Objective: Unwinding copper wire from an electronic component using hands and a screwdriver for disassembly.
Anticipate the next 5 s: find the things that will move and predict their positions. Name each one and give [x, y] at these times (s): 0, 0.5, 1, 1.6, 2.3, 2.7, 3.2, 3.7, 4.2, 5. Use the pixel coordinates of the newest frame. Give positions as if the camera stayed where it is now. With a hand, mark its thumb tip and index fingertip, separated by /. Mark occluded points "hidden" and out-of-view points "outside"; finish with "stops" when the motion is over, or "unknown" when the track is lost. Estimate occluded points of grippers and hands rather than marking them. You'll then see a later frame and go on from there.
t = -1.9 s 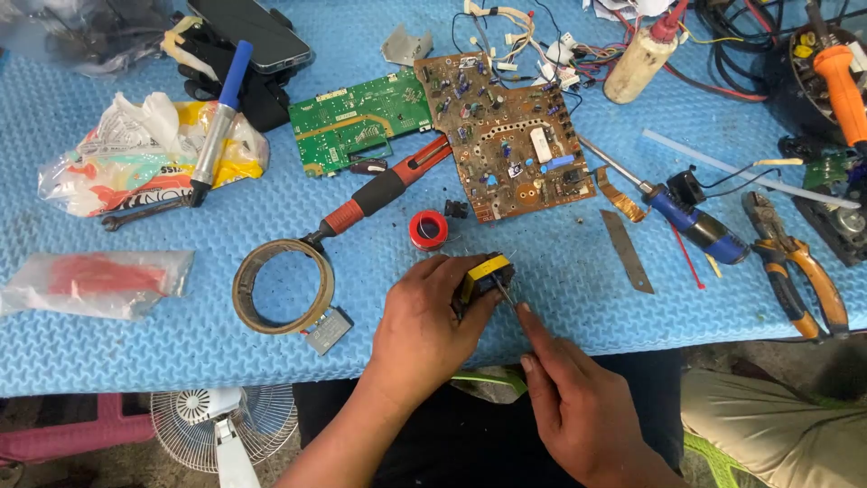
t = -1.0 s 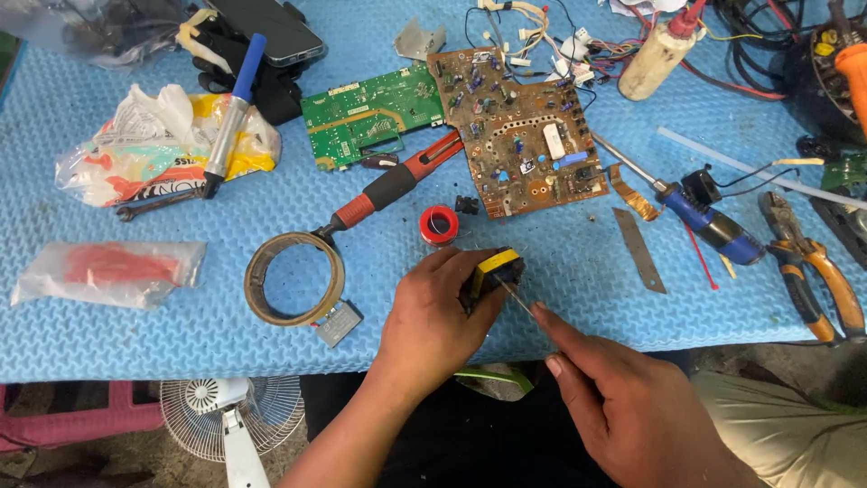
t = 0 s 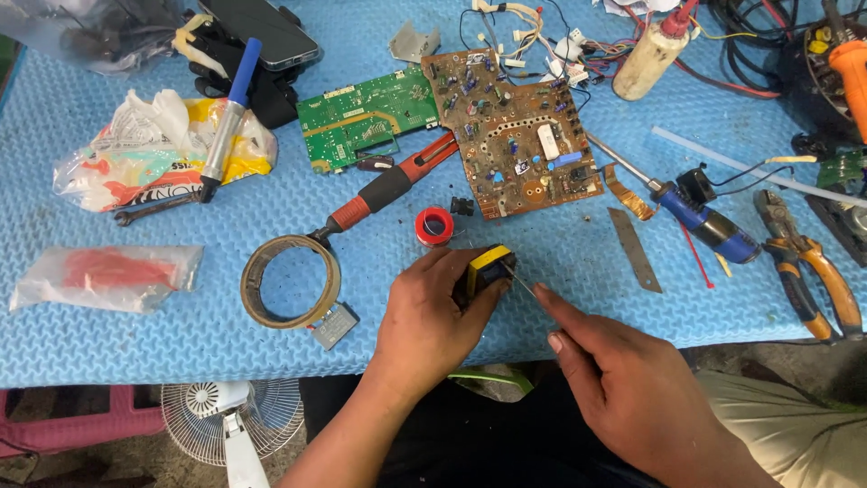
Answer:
thin screwdriver with brown handle: [540, 301] [526, 295] [525, 289] [565, 301] [538, 293] [570, 287] [557, 300] [554, 300] [551, 302] [504, 278]
left hand: [501, 285]/[490, 258] [501, 279]/[489, 255] [500, 277]/[487, 260] [498, 279]/[486, 254] [498, 282]/[485, 248] [492, 277]/[482, 244] [496, 279]/[484, 241] [498, 278]/[485, 243] [498, 280]/[483, 246] [492, 275]/[475, 252]
right hand: [557, 349]/[539, 287] [534, 349]/[533, 292] [537, 346]/[527, 282] [588, 357]/[572, 290] [554, 319]/[522, 266] [600, 339]/[568, 276] [574, 337]/[547, 276] [570, 337]/[544, 277] [563, 329]/[535, 279] [508, 330]/[512, 271]

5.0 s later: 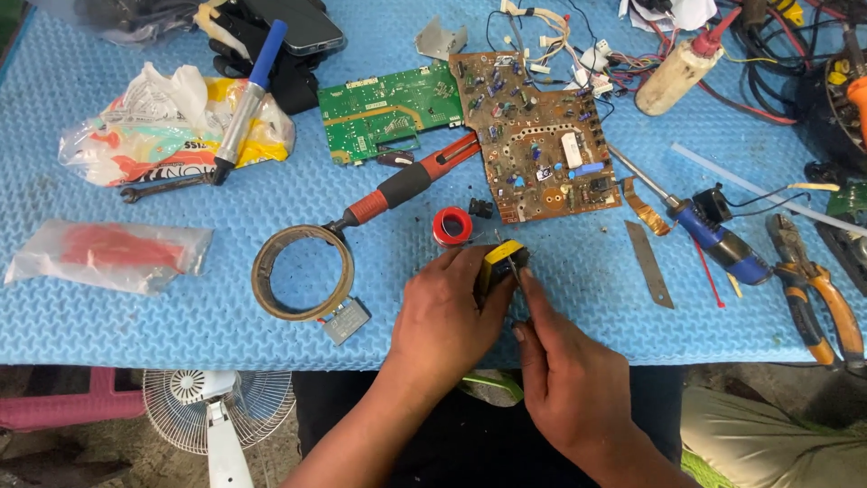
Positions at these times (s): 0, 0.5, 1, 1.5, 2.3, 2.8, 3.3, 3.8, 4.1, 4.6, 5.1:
small transformer with yellow tape: [503, 264] [499, 260] [510, 283] [513, 274] [514, 267] [522, 273] [526, 267] [508, 261] [510, 262] stops
thin screwdriver with brown handle: [520, 283] [510, 273] [548, 283] [620, 237] [632, 244] [589, 267] [576, 272] [580, 299] [571, 290] [562, 282] [532, 266]
left hand: [509, 279]/[492, 255] [505, 275]/[476, 291] [505, 299]/[511, 268] [523, 295]/[520, 252] [518, 292]/[499, 243] [516, 282]/[517, 240] [535, 312]/[520, 229] [495, 284]/[502, 244] [499, 280]/[505, 243] [518, 282]/[511, 243] [518, 284]/[506, 247]
right hand: [521, 336]/[529, 277] [497, 344]/[527, 269] [518, 310]/[513, 250] [577, 256]/[568, 241] [593, 272]/[591, 231] [556, 306]/[559, 248] [542, 297]/[542, 275] [587, 326]/[568, 281] [576, 318]/[556, 275] [587, 317]/[555, 263] [580, 311]/[540, 260]

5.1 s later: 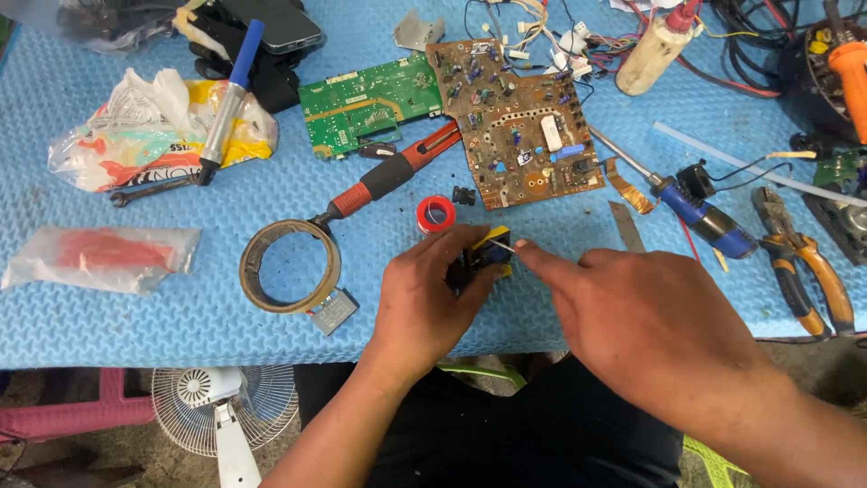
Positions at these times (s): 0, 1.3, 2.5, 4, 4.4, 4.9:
small transformer with yellow tape: [486, 253] [490, 253] [486, 257] [488, 250] [495, 252] [460, 219]
thin screwdriver with brown handle: [512, 251] [528, 273] [469, 294] [593, 215] [548, 254] [570, 258]
small gray ferrite core piece: hidden hidden hidden [561, 222] [590, 213] [590, 213]
left hand: [498, 269]/[486, 233] [500, 271]/[479, 226] [479, 280]/[488, 239] [483, 261]/[478, 223] [483, 261]/[483, 227] [449, 240]/[444, 205]
right hand: [560, 293]/[521, 245] [545, 297]/[516, 245] [469, 298]/[472, 300] [565, 229]/[571, 230] [513, 283]/[516, 241] [582, 279]/[556, 244]

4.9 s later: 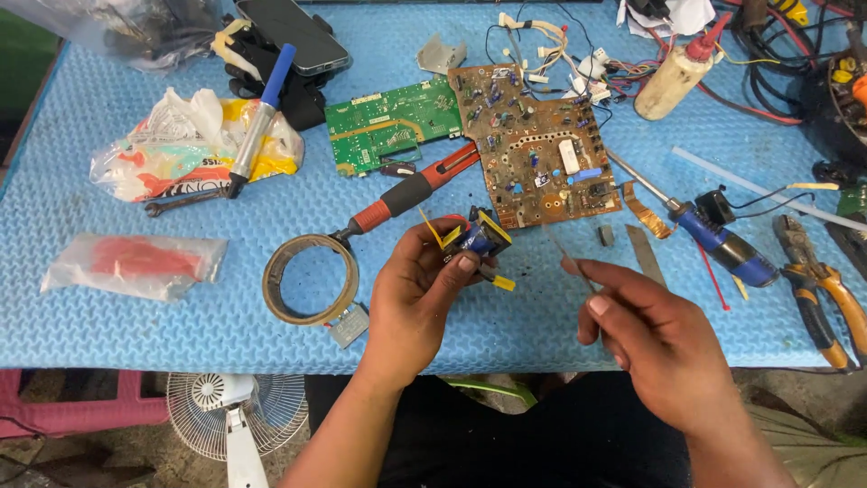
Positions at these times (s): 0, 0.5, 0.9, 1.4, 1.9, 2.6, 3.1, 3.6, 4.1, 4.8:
small transformer with yellow tape: [478, 240] [486, 247] [489, 246] [511, 254] [515, 274] [507, 264] [510, 269] [511, 263] [507, 257] [511, 272]
thin screwdriver with brown handle: [587, 281] [555, 294] [554, 290] [611, 294] [565, 251] [560, 311] [550, 297] [534, 296] [530, 296] [555, 264]
left hand: [467, 261]/[463, 226] [487, 274]/[468, 242] [494, 276]/[480, 238] [503, 273]/[498, 249] [496, 280]/[494, 244] [507, 283]/[500, 245] [511, 285]/[515, 235] [511, 279]/[505, 247] [504, 274]/[500, 239] [493, 303]/[509, 255]
right hand: [599, 302]/[573, 266] [569, 319]/[548, 286] [562, 315]/[542, 268] [623, 318]/[593, 278] [527, 297]/[526, 249] [563, 334]/[545, 282] [562, 323]/[536, 273] [541, 336]/[533, 278] [531, 330]/[528, 271] [508, 301]/[512, 288]

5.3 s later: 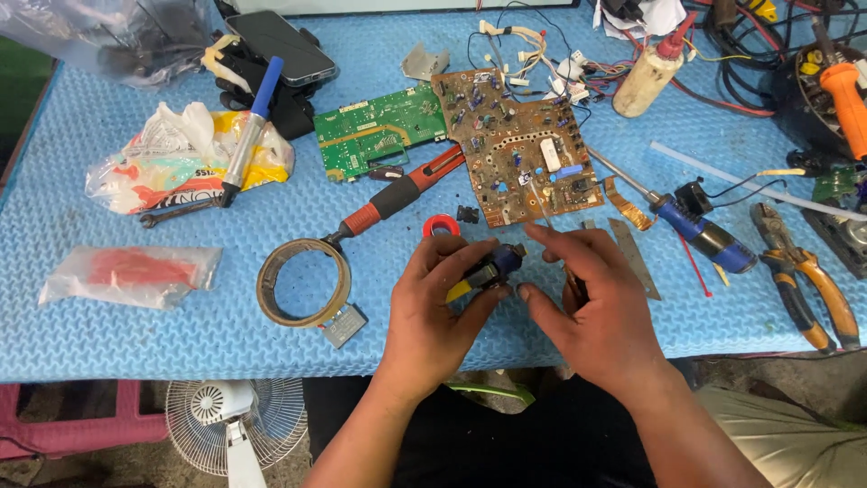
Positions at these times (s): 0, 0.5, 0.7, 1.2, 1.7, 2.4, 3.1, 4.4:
small transformer with yellow tape: [494, 267] [510, 259] [517, 255] [496, 265] [503, 271] [503, 273] [478, 261] [505, 267]
thin screwdriver with brown handle: [564, 262] [560, 237] [546, 232] [525, 255] [535, 255] [549, 265] [555, 270] [624, 295]
left hand: [504, 289]/[493, 244] [497, 289]/[440, 202] [517, 306]/[487, 229] [462, 258]/[466, 267] [484, 275]/[494, 245] [475, 275]/[490, 242] [468, 281]/[448, 251] [496, 282]/[487, 260]
right hand: [529, 290]/[529, 229] [521, 282]/[526, 253] [536, 276]/[533, 264] [526, 284]/[517, 301] [526, 289]/[520, 299] [507, 302]/[518, 290] [523, 296]/[561, 215] [593, 317]/[589, 289]

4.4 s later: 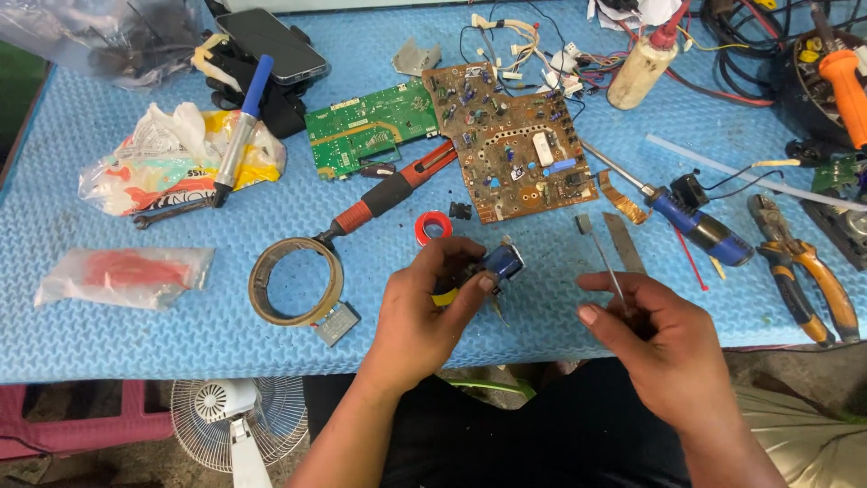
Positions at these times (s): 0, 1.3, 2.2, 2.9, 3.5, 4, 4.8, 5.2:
small transformer with yellow tape: [496, 264] [499, 260] [494, 257] [500, 252] [510, 256] [494, 232] [433, 222] [408, 227]
thin screwdriver with brown handle: [618, 290] [542, 275] [523, 263] [524, 261] [526, 277] [606, 293] [597, 246] [575, 228]
small gray ferrite core piece: hidden hidden hidden hidden hidden [506, 266] [562, 252] [583, 229]
left hand: [486, 280]/[478, 257] [500, 266]/[498, 248] [504, 279]/[497, 239] [498, 269]/[495, 242] [508, 248]/[488, 257] [477, 229]/[485, 231] [403, 219]/[431, 214] [373, 226]/[403, 213]
right hand: [587, 313]/[583, 285] [577, 298]/[548, 272] [566, 278]/[565, 289] [565, 272]/[562, 286] [556, 317]/[534, 284] [589, 303]/[570, 267] [564, 270]/[587, 244] [573, 244]/[584, 217]

